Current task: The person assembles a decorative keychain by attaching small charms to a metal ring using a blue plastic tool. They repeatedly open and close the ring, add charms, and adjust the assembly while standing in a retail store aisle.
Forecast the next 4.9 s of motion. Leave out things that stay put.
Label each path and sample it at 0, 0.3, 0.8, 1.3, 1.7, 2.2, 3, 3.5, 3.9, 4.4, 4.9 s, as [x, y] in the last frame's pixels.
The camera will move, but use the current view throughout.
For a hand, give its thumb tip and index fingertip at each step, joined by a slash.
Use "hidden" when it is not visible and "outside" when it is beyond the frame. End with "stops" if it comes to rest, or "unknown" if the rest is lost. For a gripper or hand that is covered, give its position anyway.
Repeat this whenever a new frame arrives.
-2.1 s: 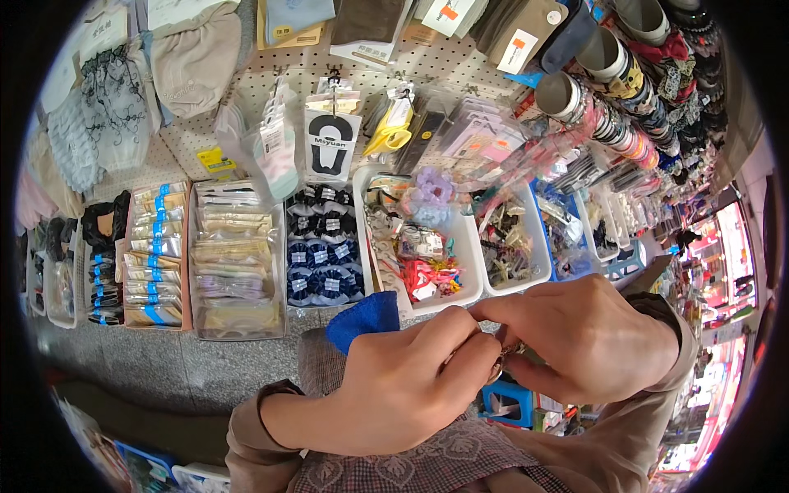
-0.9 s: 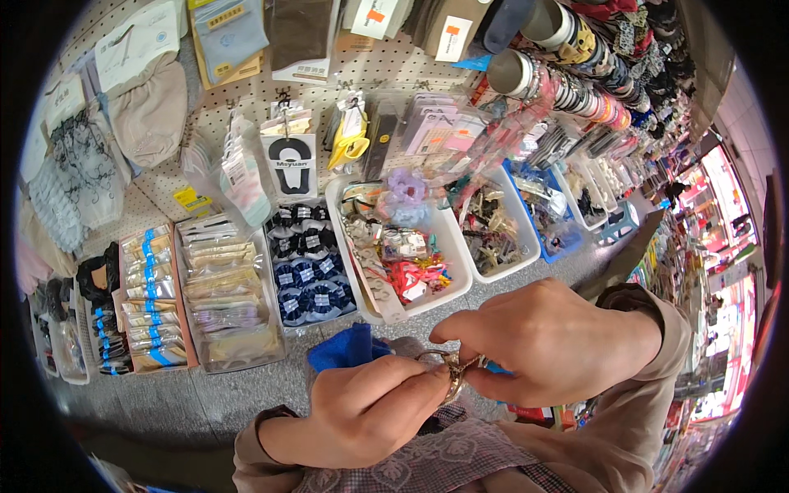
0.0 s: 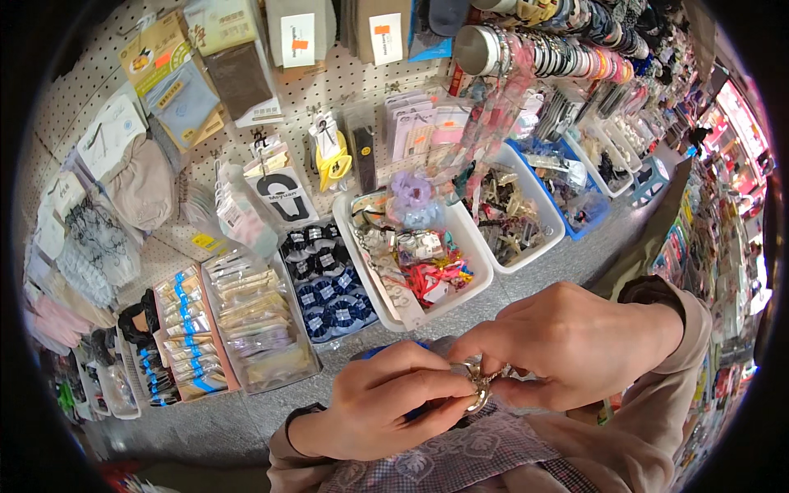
bunch of gold metal clips with pearl charms: [476, 387] [495, 396] [532, 402] [523, 406] [489, 422] [474, 434] [603, 384] [621, 348] [633, 286] [651, 257] [678, 264]
blue fabric bow: [385, 351] [401, 358] [461, 373] [452, 370] [428, 372] [428, 374] [570, 332] [596, 281] [609, 248] [626, 230] [662, 238]
left hand: [465, 400]/[469, 384] [474, 408]/[478, 395] [514, 410]/[513, 396] [499, 410]/[494, 403] [474, 414]/[473, 401] [471, 412]/[471, 402] [600, 367]/[597, 366] [616, 338]/[615, 335] [624, 283]/[627, 274] [638, 259]/[642, 252] [672, 265]/[673, 259]
right hand: [500, 389]/[458, 354] [513, 394]/[498, 370] [547, 386]/[526, 386] [543, 374]/[531, 374] [507, 397]/[497, 385] [484, 415]/[480, 414] [609, 370]/[606, 369] [625, 338]/[623, 335] [641, 278]/[633, 273] [660, 255]/[652, 249] [680, 261]/[676, 256]

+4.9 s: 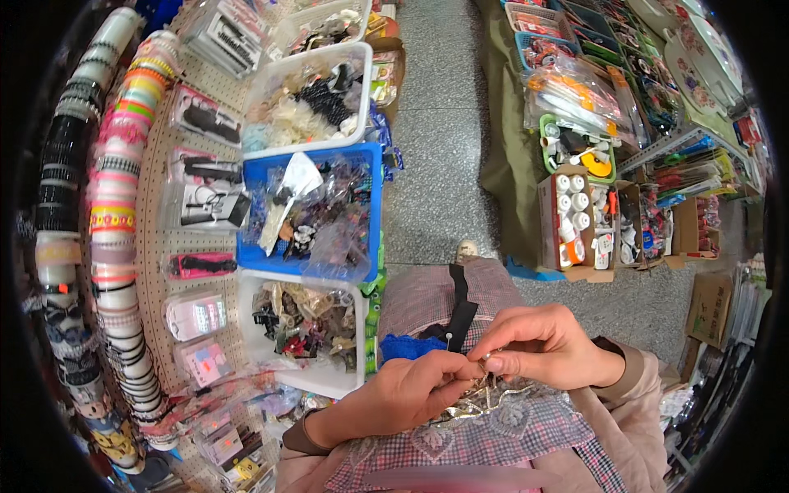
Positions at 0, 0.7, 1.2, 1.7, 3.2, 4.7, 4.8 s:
bunch of gold metal clips with pearl charms: [481, 396] [493, 262] [402, 135] [392, 77] [406, 60] stops
blue fabric bow: [408, 349] [409, 218] [335, 144] [323, 113] [338, 121] [332, 113] [333, 113]
left hand: [468, 392]/[470, 372] [483, 248]/[477, 231] [397, 129]/[395, 125] [384, 80]/[390, 81] [396, 68]/[408, 66] [386, 63]/[392, 62] [386, 63]/[392, 62]
right hand: [491, 368]/[473, 358] [504, 236]/[489, 228] [404, 116]/[397, 111] [391, 61]/[385, 62] [391, 46]/[383, 41] [400, 47]/[391, 45] [400, 48]/[391, 45]

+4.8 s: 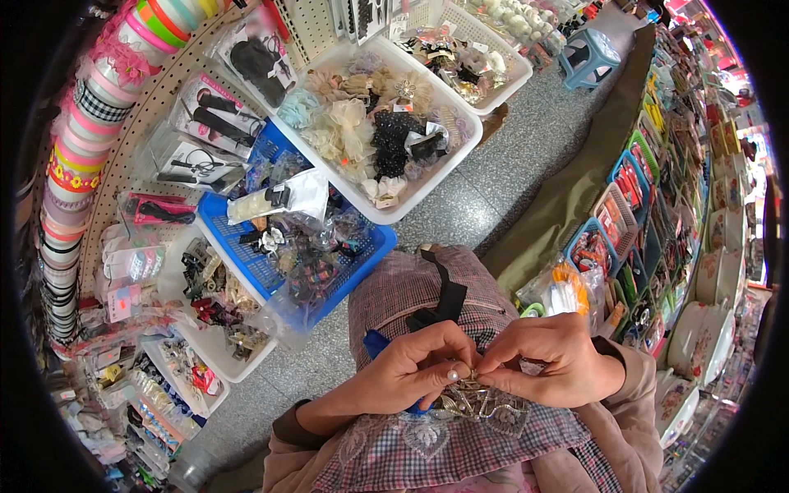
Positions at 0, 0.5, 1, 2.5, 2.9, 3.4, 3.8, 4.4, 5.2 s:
bunch of gold metal clips with pearl charms: [471, 399] [471, 398] [471, 398] [469, 394] [470, 392] [465, 388] [464, 385] [463, 385] [459, 393]
blue fabric bow: [378, 345] [379, 346] [377, 346] [372, 349] [372, 346] [369, 346] [410, 399] stops
left hand: [463, 366]/[469, 362] [468, 365]/[470, 360] [465, 367]/[468, 359] [454, 358]/[464, 356] [460, 364]/[462, 353] [451, 347]/[454, 346] [451, 350]/[452, 346] [449, 364]/[450, 351] [441, 377]/[453, 362]
right hand: [485, 380]/[485, 368] [478, 384]/[485, 371] [479, 378]/[482, 369] [481, 367]/[482, 360] [481, 367]/[481, 356] [473, 376]/[472, 343] [473, 384]/[466, 345] [477, 382]/[465, 347] [474, 384]/[462, 352]

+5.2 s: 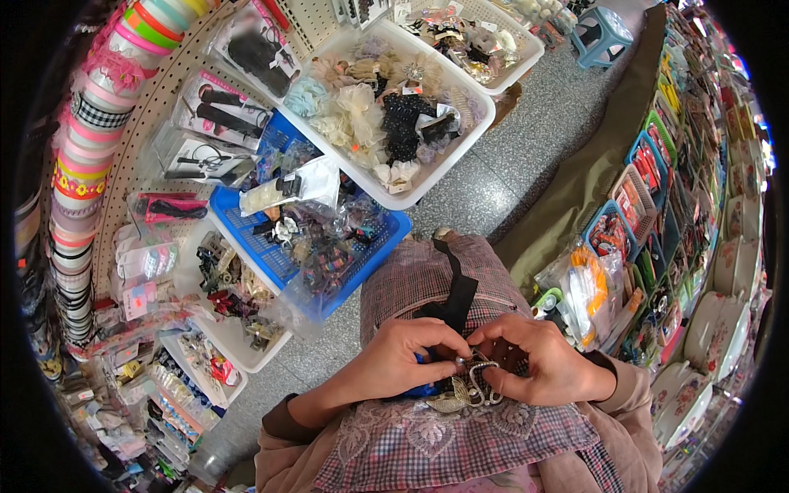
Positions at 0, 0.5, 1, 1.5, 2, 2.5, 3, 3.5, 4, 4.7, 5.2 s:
bunch of gold metal clips with pearl charms: [471, 386] [471, 386] [478, 387] [475, 381] [469, 389] [466, 398] [466, 399] [461, 400] [461, 396] [467, 391] [461, 386]
blue fabric bow: [419, 389] [422, 388] [425, 375] [402, 329] [394, 330] [409, 369] [406, 369] [422, 374] [374, 327] [387, 326] [389, 309]
left hand: [453, 369]/[465, 354] [459, 366]/[468, 349] [468, 375]/[470, 357] [464, 373]/[470, 343] [456, 390]/[461, 358] [455, 386]/[460, 356] [456, 382]/[462, 353] [464, 357]/[465, 331] [454, 376]/[457, 361] [459, 379]/[462, 362] [458, 365]/[475, 340]
right hand: [486, 378]/[475, 344] [493, 375]/[479, 339] [507, 384]/[492, 340] [503, 388]/[485, 341] [495, 396]/[481, 351] [495, 400]/[480, 359] [493, 401]/[479, 369] [490, 398]/[473, 372] [491, 392]/[474, 361] [487, 389]/[477, 340] [488, 391]/[488, 356]

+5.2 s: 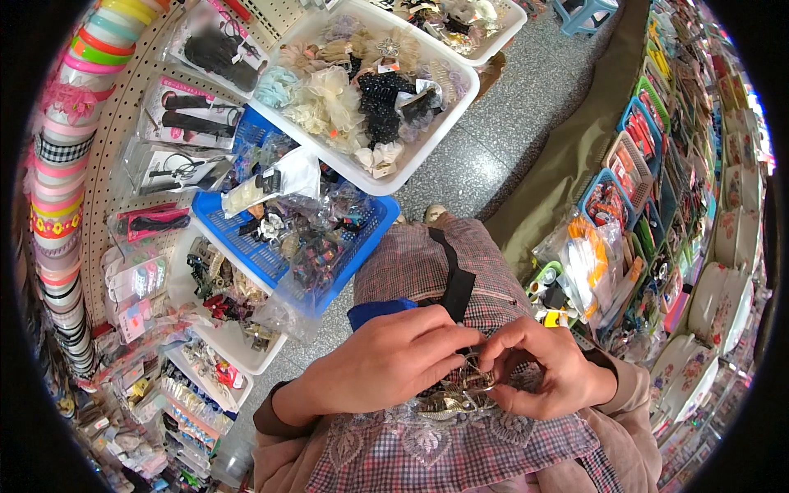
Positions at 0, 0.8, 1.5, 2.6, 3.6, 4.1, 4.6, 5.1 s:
bunch of gold metal clips with pearl charms: [462, 389] [464, 392] [461, 396] [431, 349] [642, 99] [258, 285] [255, 412] outside
blue fabric bow: [378, 313] [380, 311] [396, 306] [341, 264] [572, 39] [158, 308] [265, 460] outside
left hand: [458, 366]/[474, 340] [461, 373]/[464, 356] [471, 367]/[475, 352] [407, 355]/[408, 347] [620, 131]/[647, 126] [304, 311]/[297, 348] [282, 390]/[253, 392] outside
right hand: [491, 391]/[489, 357] [492, 398]/[486, 364] [482, 382]/[476, 345] [467, 351]/[457, 248] [660, 145]/[684, 108] [379, 322]/[351, 313] [278, 450]/[290, 439] outside

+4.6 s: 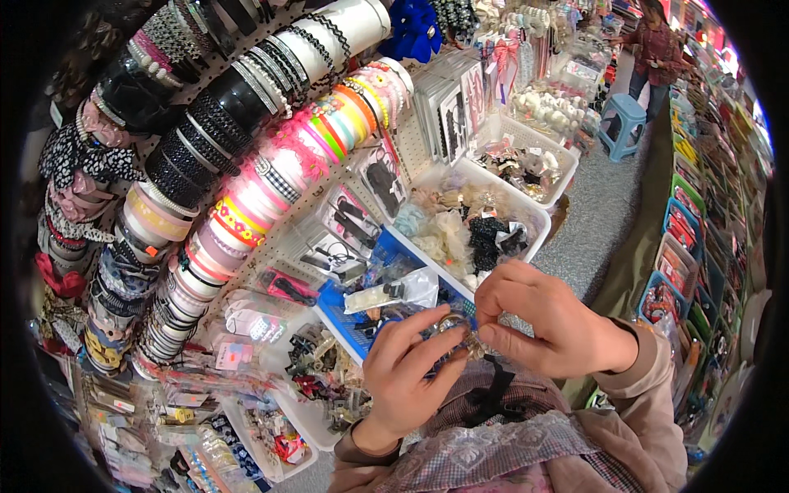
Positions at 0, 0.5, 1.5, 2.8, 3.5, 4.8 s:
bunch of gold metal clips with pearl charms: [456, 338] [468, 489] outside [212, 484] outside outside
blue fabric bow: [438, 390] [449, 488] outside outside outside outside
left hand: [458, 349]/[456, 330] [458, 468]/[458, 458] outside [222, 487]/[220, 479] outside/[207, 491] outside
right hand: [481, 336]/[491, 325] [469, 457]/[483, 438] outside [184, 459]/[194, 457] [192, 489]/[186, 488] outside

